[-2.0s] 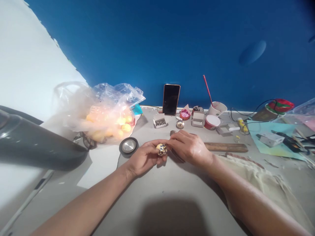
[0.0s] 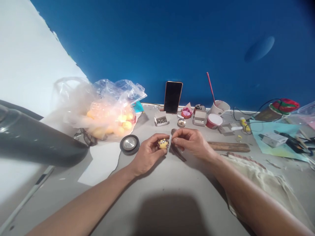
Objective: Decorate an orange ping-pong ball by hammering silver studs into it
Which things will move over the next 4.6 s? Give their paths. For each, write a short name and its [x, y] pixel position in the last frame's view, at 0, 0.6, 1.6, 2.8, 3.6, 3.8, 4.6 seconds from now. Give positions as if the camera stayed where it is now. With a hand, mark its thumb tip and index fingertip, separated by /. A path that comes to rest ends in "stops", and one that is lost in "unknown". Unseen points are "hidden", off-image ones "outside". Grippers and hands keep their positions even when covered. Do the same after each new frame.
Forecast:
right hand: [171, 140]/[173, 141] [169, 140]/[173, 143] [170, 139]/[173, 142] [167, 144]/[169, 145] [168, 144]/[169, 147] [169, 145]/[170, 147] [173, 137]/[175, 139]

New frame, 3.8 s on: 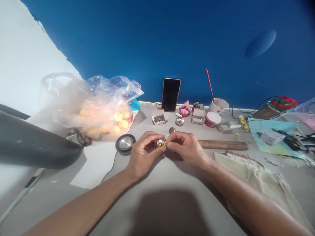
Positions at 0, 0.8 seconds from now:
right hand: [166, 145]/[168, 147] [171, 137]/[173, 139]

